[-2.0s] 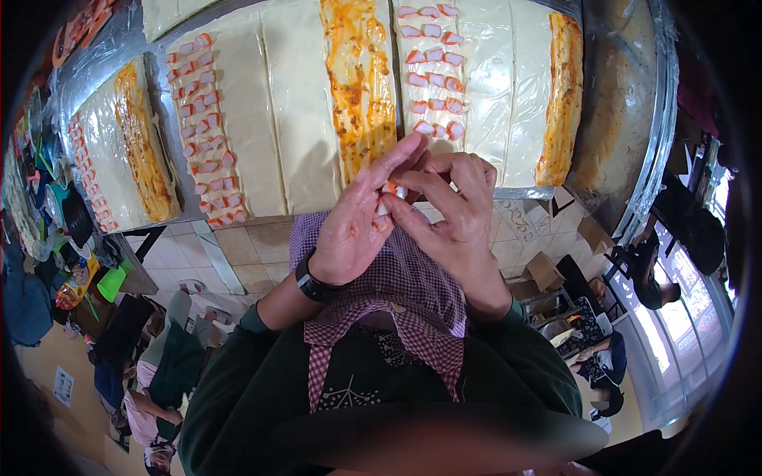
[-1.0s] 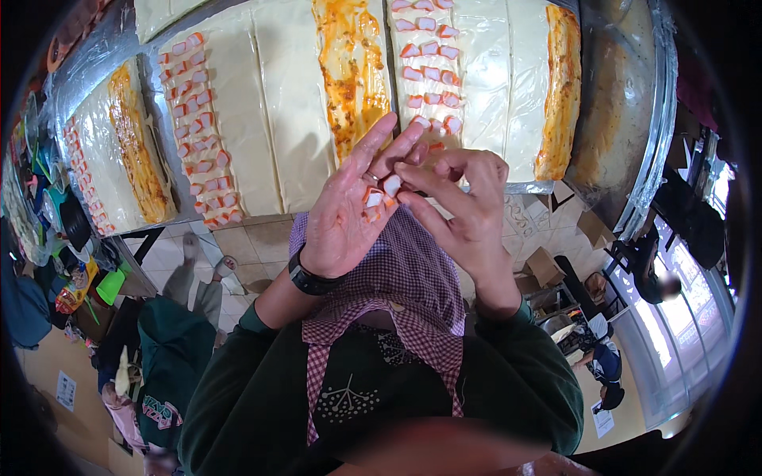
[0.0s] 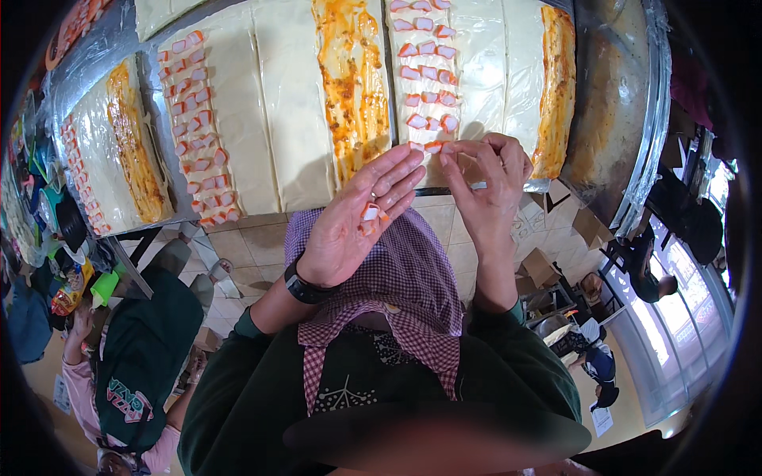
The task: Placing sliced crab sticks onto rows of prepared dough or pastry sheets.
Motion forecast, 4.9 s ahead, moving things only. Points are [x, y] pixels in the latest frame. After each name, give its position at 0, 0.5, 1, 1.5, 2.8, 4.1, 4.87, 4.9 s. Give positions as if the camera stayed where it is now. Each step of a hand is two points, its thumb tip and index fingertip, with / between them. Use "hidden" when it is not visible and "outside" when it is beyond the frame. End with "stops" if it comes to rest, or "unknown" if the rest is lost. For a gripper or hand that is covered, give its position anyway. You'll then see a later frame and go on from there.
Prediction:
red and white crab stick slice: [370, 213] [365, 212] [360, 212] [354, 211] [357, 200] [414, 168] hidden hidden
red and white crab stick slice: [382, 215] [378, 215] [373, 215] [367, 215] [370, 201] [351, 190] [398, 194] [400, 194]
red and white crab stick slice: [367, 226] [362, 226] [356, 226] [351, 226] [354, 214] [337, 215] [368, 223] [370, 223]
right hand: [448, 158]/[456, 147] [444, 155]/[456, 145] [440, 129]/[454, 119] [438, 101]/[451, 95] [412, 172]/[420, 148] [427, 176]/[428, 159] [400, 209]/[409, 189] [400, 209]/[410, 189]

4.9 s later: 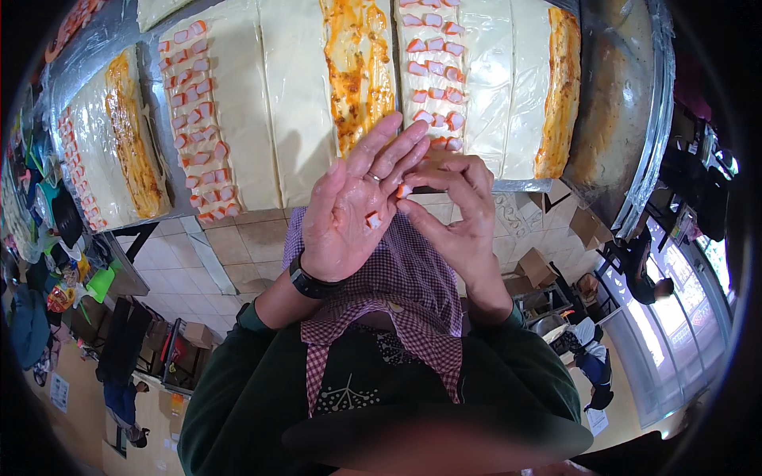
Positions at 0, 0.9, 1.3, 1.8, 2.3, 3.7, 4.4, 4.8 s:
red and white crab stick slice: [404, 190] [442, 154] stops
red and white crab stick slice: [374, 220] [376, 210] [396, 225] [457, 160] hidden hidden hidden hidden
left hand: [327, 157]/[395, 114] [330, 144]/[390, 105] [358, 170]/[409, 114] [414, 188]/[424, 161] [412, 182]/[422, 162] [125, 7]/[112, 2] outside [132, 1]/[127, 1]
right hand: [403, 206]/[413, 186] [431, 188]/[449, 167] [405, 230]/[411, 215] [459, 171]/[471, 161] [472, 167]/[481, 158] [385, 182]/[379, 162] [375, 213]/[375, 197] [372, 218]/[371, 204]

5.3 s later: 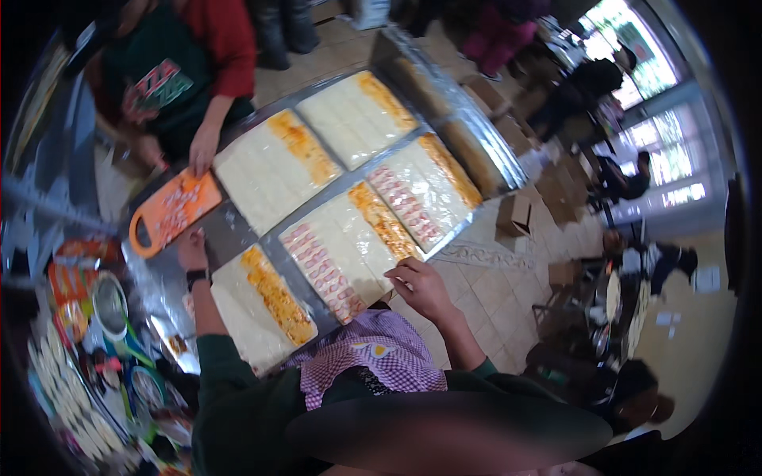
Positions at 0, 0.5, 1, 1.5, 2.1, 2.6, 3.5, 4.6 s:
red and white crab stick slice: hidden hidden [400, 291] [397, 261] stops
red and white crab stick slice: hidden hidden hidden [392, 265] [417, 259] [422, 254] hidden hidden
red and white crab stick slice: hidden hidden hidden hidden hidden [399, 266] [426, 266] [409, 256]
left hand: [195, 235]/[192, 235] [315, 263]/[319, 257] [403, 288]/[404, 282] [385, 262]/[389, 260] [417, 262]/[409, 246] [404, 266]/[397, 253] [425, 273]/[419, 240] [402, 269]/[400, 260]
right hand: [396, 279]/[391, 273] [374, 281]/[367, 264] [412, 285]/[409, 280] [415, 261]/[414, 255] [421, 274]/[420, 256] [425, 260]/[425, 250] [431, 273]/[429, 262] [416, 265]/[416, 252]

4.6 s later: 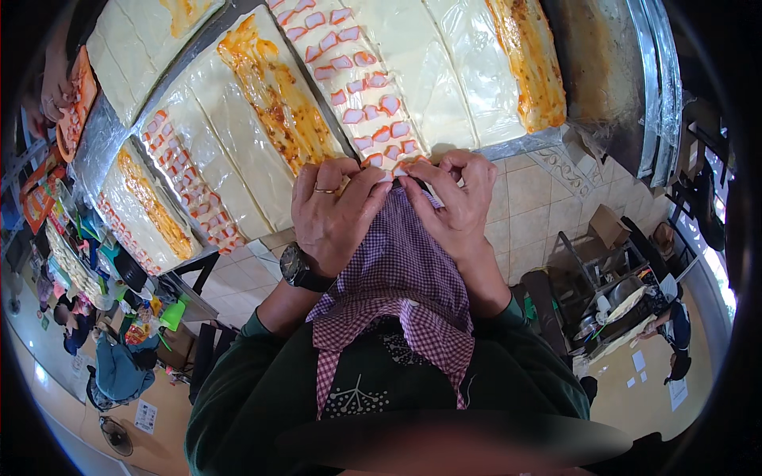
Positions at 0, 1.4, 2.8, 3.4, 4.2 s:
red and white crab stick slice: [389, 105] [389, 105] [383, 113] [378, 111] [369, 107]
red and white crab stick slice: [400, 170] [378, 176] stops
left hand: [380, 187]/[377, 174] [325, 123]/[317, 110] [331, 141]/[319, 129] [333, 137]/[322, 120] [340, 157]/[328, 146]
right hand: [410, 186]/[414, 168] [404, 101]/[405, 86] [389, 119]/[387, 103] [365, 126]/[356, 105] [375, 150]/[372, 134]

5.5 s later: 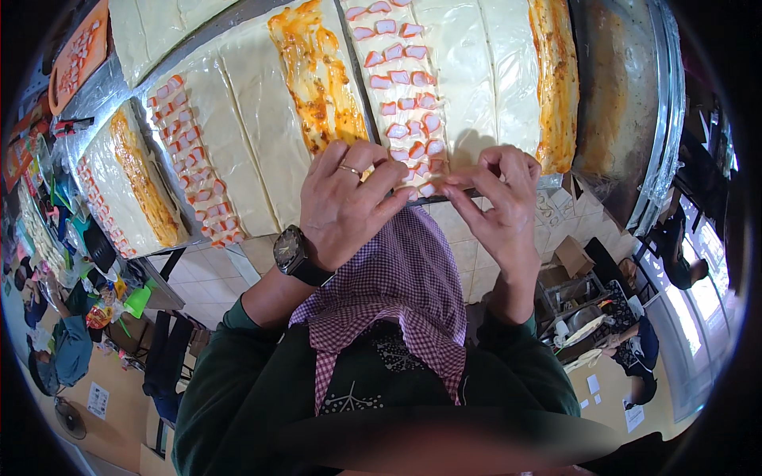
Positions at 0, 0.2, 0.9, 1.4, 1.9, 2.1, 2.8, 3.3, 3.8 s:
red and white crab stick slice: hidden [441, 191] [473, 181] hidden hidden hidden hidden hidden hidden
clear plastic cup of orange sauce: hidden hidden hidden hidden [70, 227] [70, 227] [81, 218] [89, 212] [79, 216]
left hand: [401, 190]/[399, 175] [412, 207]/[412, 189] [396, 208]/[396, 185] [216, 269]/[204, 265] [102, 289]/[96, 287] [87, 271]/[83, 267] [71, 152]/[69, 142] [109, 220]/[79, 199] [92, 214]/[67, 215]
right hand: [451, 192]/[455, 177] [452, 205]/[455, 190] [470, 186]/[478, 171] [436, 146]/[429, 124] [162, 219]/[137, 210] [132, 232]/[121, 220] [157, 197]/[145, 182] [112, 165]/[107, 155] [96, 130]/[92, 119]

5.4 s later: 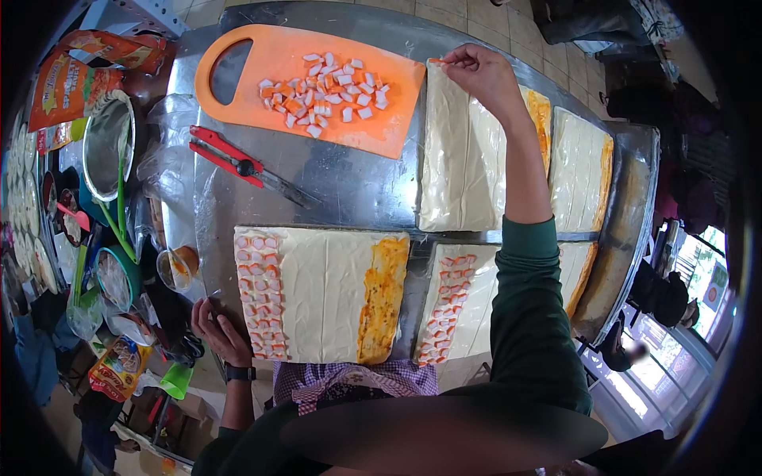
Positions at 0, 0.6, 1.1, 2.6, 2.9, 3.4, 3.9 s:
red and white crab stick slice: [438, 62] [457, 67] hidden [454, 69] stops
red and white crab stick slice: [381, 100] [381, 100] [381, 100] [381, 101] [418, 89] [471, 75] [466, 77]
right hand: [448, 67]/[451, 60] [460, 68]/[459, 63] [434, 62]/[437, 49] [394, 107]/[390, 95] [381, 108]/[379, 97] [470, 80]/[469, 69] [468, 78]/[471, 68]

